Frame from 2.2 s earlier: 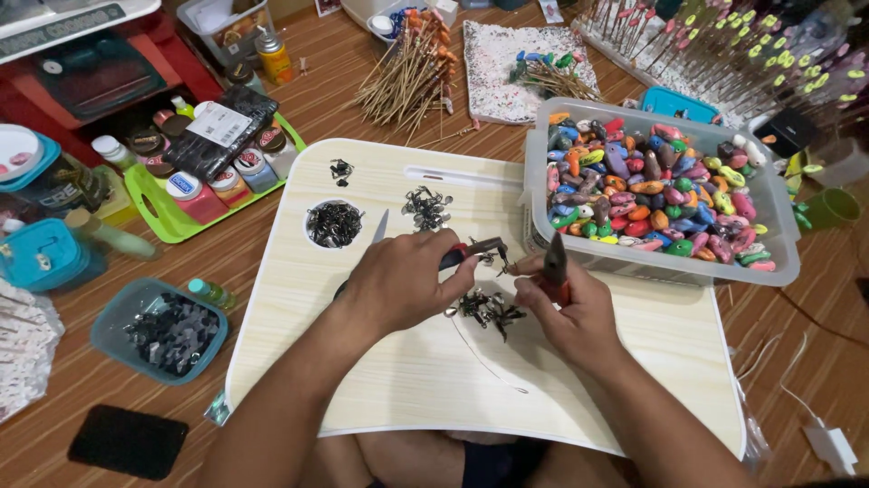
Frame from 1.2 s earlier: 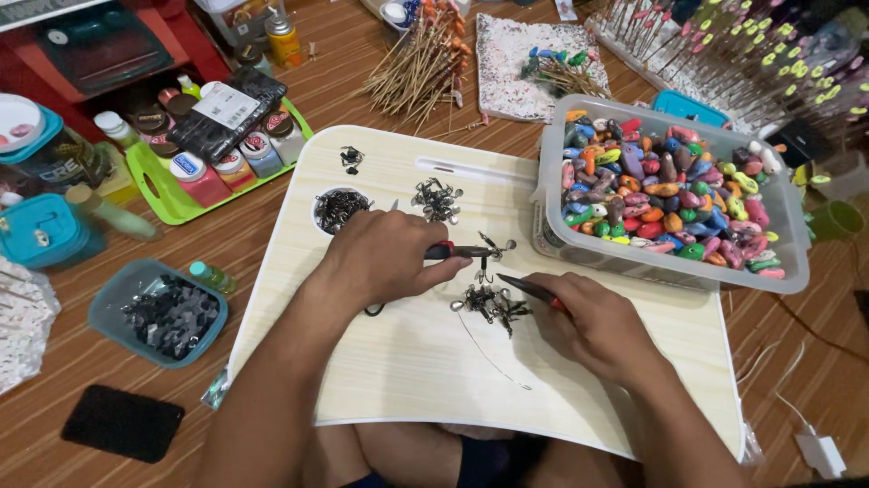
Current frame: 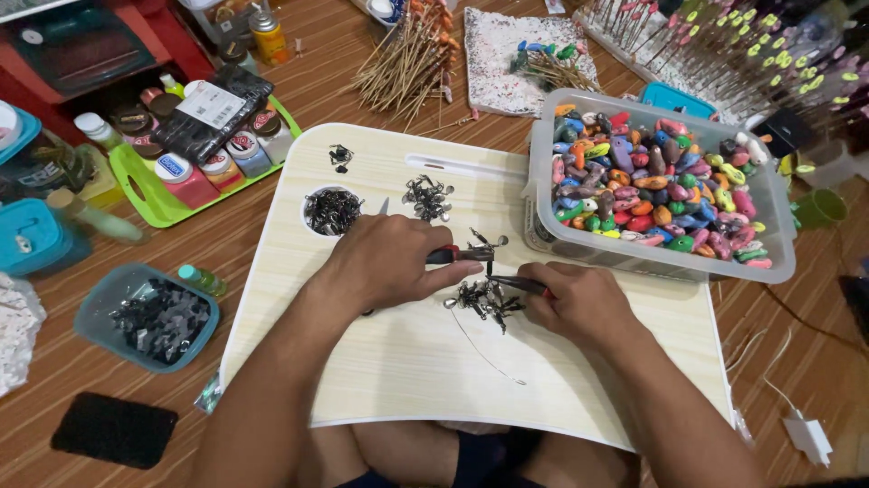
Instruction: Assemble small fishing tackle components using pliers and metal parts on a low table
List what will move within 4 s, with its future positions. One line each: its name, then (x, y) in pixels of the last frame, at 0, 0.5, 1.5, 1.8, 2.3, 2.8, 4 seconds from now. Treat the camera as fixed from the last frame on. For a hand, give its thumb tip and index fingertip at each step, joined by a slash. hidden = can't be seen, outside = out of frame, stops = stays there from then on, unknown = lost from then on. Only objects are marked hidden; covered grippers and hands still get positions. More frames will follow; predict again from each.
red-handled needle-nose pliers: (543, 289) (542, 289) (519, 315) (518, 316) (519, 308) (515, 293) (504, 305)
red-and-black-handled pliers: (449, 253) (443, 245) (438, 231) (441, 233) (445, 237) stops
small metal swivel and blade assembly: (489, 270) (483, 261) (480, 241) (483, 244) (486, 246) (486, 239) (490, 239)
left hand: (468, 268)/(440, 257) (463, 257)/(432, 253) (461, 239)/(425, 241) (464, 242)/(430, 241) (467, 244)/(429, 247) (466, 238)/(432, 252) (473, 241)/(440, 244)
right hand: (533, 299)/(527, 279) (542, 305)/(518, 264) (526, 320)/(509, 250) (524, 318)/(504, 254) (511, 325)/(501, 253) (504, 316)/(499, 245) (500, 313)/(503, 246)

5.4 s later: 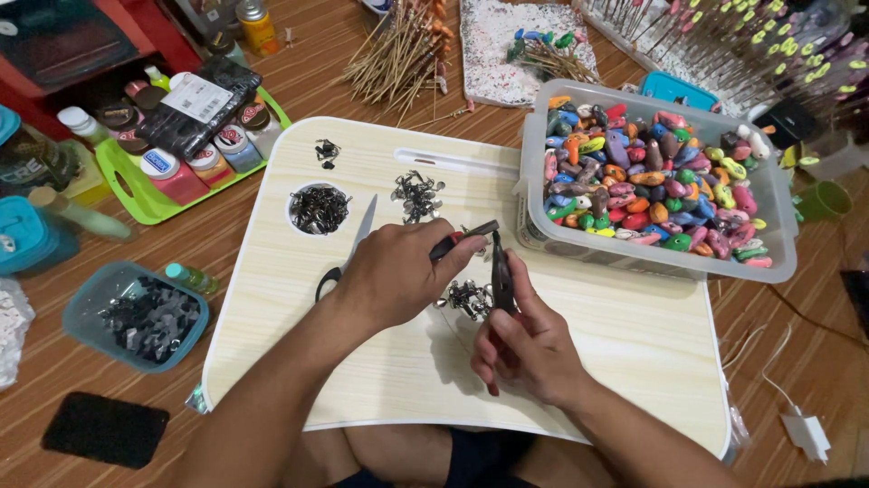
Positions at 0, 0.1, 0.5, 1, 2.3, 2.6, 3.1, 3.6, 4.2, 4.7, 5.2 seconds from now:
red-handled needle-nose pliers: (504, 306) (498, 308) (503, 315) (504, 315) (511, 311) (527, 294) (562, 248) (550, 278) (552, 284) (543, 296) (540, 304)
red-and-black-handled pliers: (452, 240) (451, 238) (432, 223) (439, 232) (434, 223) (432, 224) (453, 231) (445, 228) (461, 273) (465, 260) (470, 263)
small metal swivel and blade assembly: (496, 240) (493, 238) (473, 225) (480, 234) (473, 225) (472, 227) (486, 237) hidden hidden hidden hidden
left hand: (477, 245)/(443, 260) (474, 243)/(440, 253) (455, 227)/(420, 231) (462, 238)/(429, 241) (455, 228)/(425, 230) (452, 226)/(421, 240) (475, 236)/(439, 229) (461, 239)/(440, 241) (455, 291)/(445, 293) (477, 282)/(465, 289) (486, 282)/(480, 286)
right hand: (498, 316)/(501, 249) (487, 323)/(506, 247) (500, 324)/(498, 250) (505, 315)/(498, 249) (504, 339)/(498, 254) (516, 316)/(500, 272) (540, 268)/(534, 236) (530, 300)/(528, 283) (535, 297)/(529, 279) (513, 310)/(511, 287) (503, 319)/(506, 304)

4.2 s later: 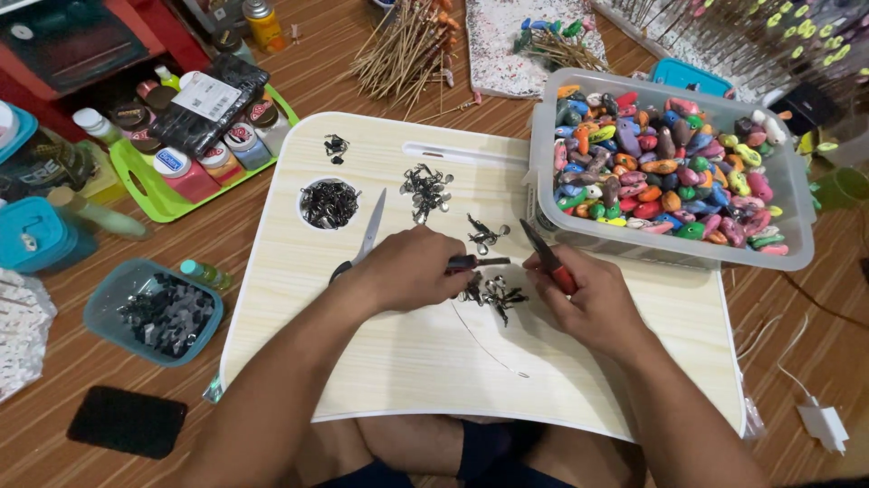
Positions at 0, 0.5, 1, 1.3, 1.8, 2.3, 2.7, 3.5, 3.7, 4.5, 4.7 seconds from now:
red-handled needle-nose pliers: (555, 270) (547, 281) (543, 289) (562, 274) (543, 297) (548, 288) (565, 254) (572, 247) (569, 249) (556, 258) (564, 252)
red-and-black-handled pliers: (464, 262) (468, 246) (473, 250) (473, 249) (475, 247) (477, 246) (484, 249) (488, 254) (485, 250) (479, 245) (482, 254)
left hand: (459, 278)/(450, 282) (480, 268)/(468, 275) (489, 267)/(483, 272) (488, 267)/(483, 269) (489, 264)/(487, 260) (491, 263)/(489, 261) (493, 267)/(491, 264) (498, 273)/(497, 261) (494, 270)/(496, 262) (494, 269)/(501, 250) (499, 279)/(508, 261)
right hand: (539, 283)/(532, 265) (517, 295)/(515, 273) (507, 305)/(510, 291) (523, 282)/(523, 274) (518, 295)/(519, 278) (512, 288)/(515, 280) (527, 280)/(530, 270) (531, 273)/(538, 261) (529, 272)/(534, 257) (523, 293)/(528, 279) (528, 282)/(529, 267)

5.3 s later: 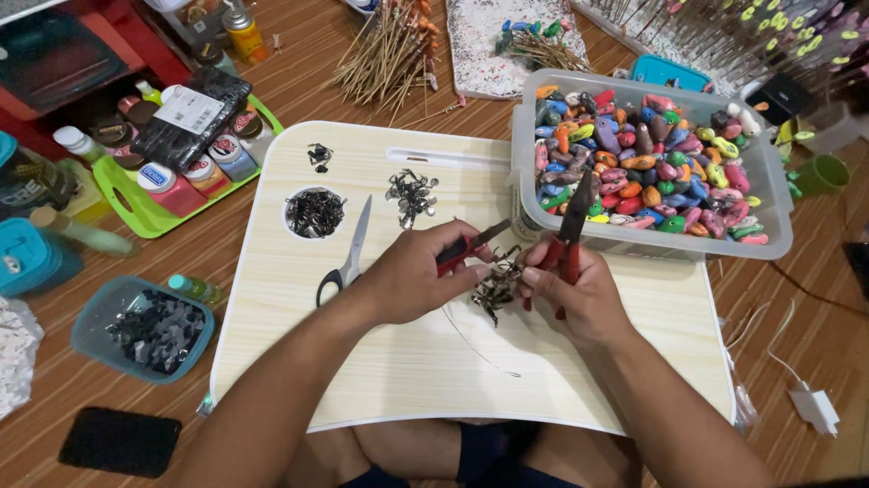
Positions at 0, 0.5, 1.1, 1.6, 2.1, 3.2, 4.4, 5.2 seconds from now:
red-handled needle-nose pliers: (566, 243) (575, 243) (560, 261) (537, 269) (531, 268) (586, 241) (603, 233) (573, 263)
red-and-black-handled pliers: (464, 247) (460, 245) (460, 230) (431, 211) (442, 220) (474, 206) (449, 162) (416, 172)
small metal swivel and blade assembly: (509, 263) (514, 268) (533, 251) (533, 251) (533, 251) (533, 251) hidden (537, 270)
left hand: (481, 274)/(484, 256) (482, 273)/(481, 257) (471, 251)/(471, 241) (437, 224)/(437, 220) (451, 236)/(445, 225) (467, 226)/(463, 212) (446, 198)/(445, 178) (413, 213)/(416, 177)
right hand: (525, 272)/(531, 259) (530, 277)/(540, 255) (563, 278)/(554, 261) (546, 280)/(544, 264) (544, 285)/(541, 267) (555, 253)/(558, 252) (576, 243)/(580, 242) (552, 266)/(553, 273)

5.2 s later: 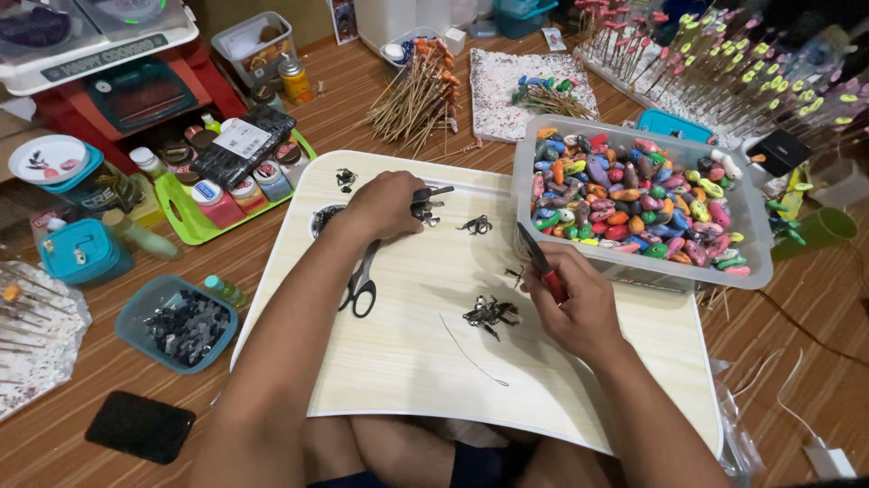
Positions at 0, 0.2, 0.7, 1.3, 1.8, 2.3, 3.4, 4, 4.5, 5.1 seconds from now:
red-handled needle-nose pliers: (546, 271) (545, 273) (544, 272) (556, 267) (529, 281) (523, 222) (476, 296) (486, 294) (500, 282) (469, 306)
red-and-black-handled pliers: (421, 194) (427, 199) (412, 195) (471, 210) (459, 246) (416, 216) (427, 249) (428, 255) (419, 247) (393, 237)
small metal swivel and blade assembly: (515, 277) (512, 278) (514, 277) (520, 271) (497, 276) hidden (467, 261) (472, 265) (470, 257) (441, 246)
pile of silver spinner blades: (425, 213) (430, 210) (415, 204) (391, 203) stops
left hand: (416, 230)/(422, 199) (430, 234)/(432, 199) (408, 217)/(409, 198) (467, 220)/(467, 208) (483, 266)/(478, 263) (436, 232)/(434, 230) (433, 256)/(434, 265) (433, 264)/(428, 267) (430, 249)/(416, 257) (407, 242)/(380, 246)
right hand: (528, 273)/(528, 279) (526, 275)/(526, 280) (525, 275)/(526, 277) (530, 271)/(530, 277) (513, 281)/(510, 279) (502, 247)/(496, 230) (466, 262)/(471, 271) (473, 262)/(478, 272) (473, 269)/(483, 259) (473, 321)/(464, 262)

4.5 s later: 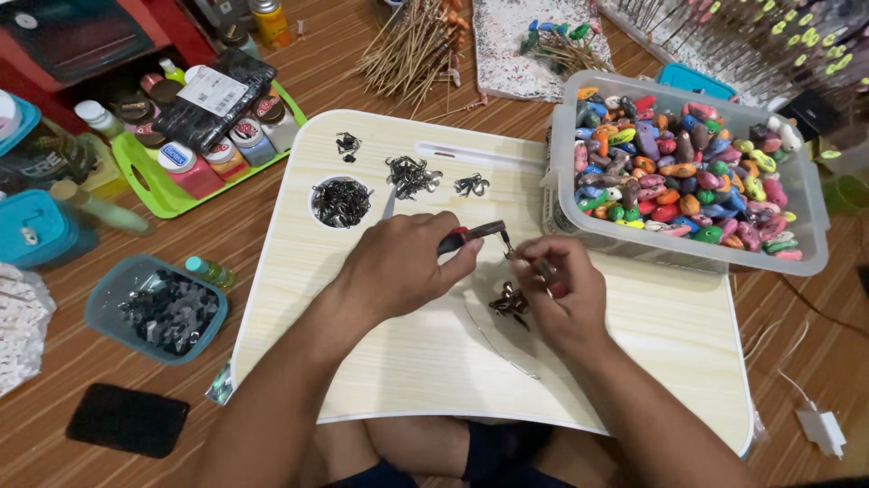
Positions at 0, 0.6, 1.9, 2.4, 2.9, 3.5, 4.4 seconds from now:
red-handled needle-nose pliers: (550, 278) (513, 305) (521, 295) (505, 297) (508, 296) (512, 298) (504, 300)
red-and-black-handled pliers: (458, 237) (425, 226) (441, 233) (444, 234) (447, 235) stops
small metal swivel and blade assembly: (508, 245) (473, 232) (486, 235) (485, 235) (490, 233) stops
left hand: (474, 242)/(450, 247) (446, 233)/(408, 235) (468, 233)/(429, 241) (470, 238)/(432, 243) (474, 238)/(435, 245) (477, 240)/(444, 253) (475, 238)/(447, 242)
right hand: (518, 263)/(529, 251) (521, 323)/(504, 252) (512, 325)/(505, 244) (502, 318)/(505, 242) (504, 304)/(503, 240) (516, 298)/(503, 242) (495, 318)/(510, 241)

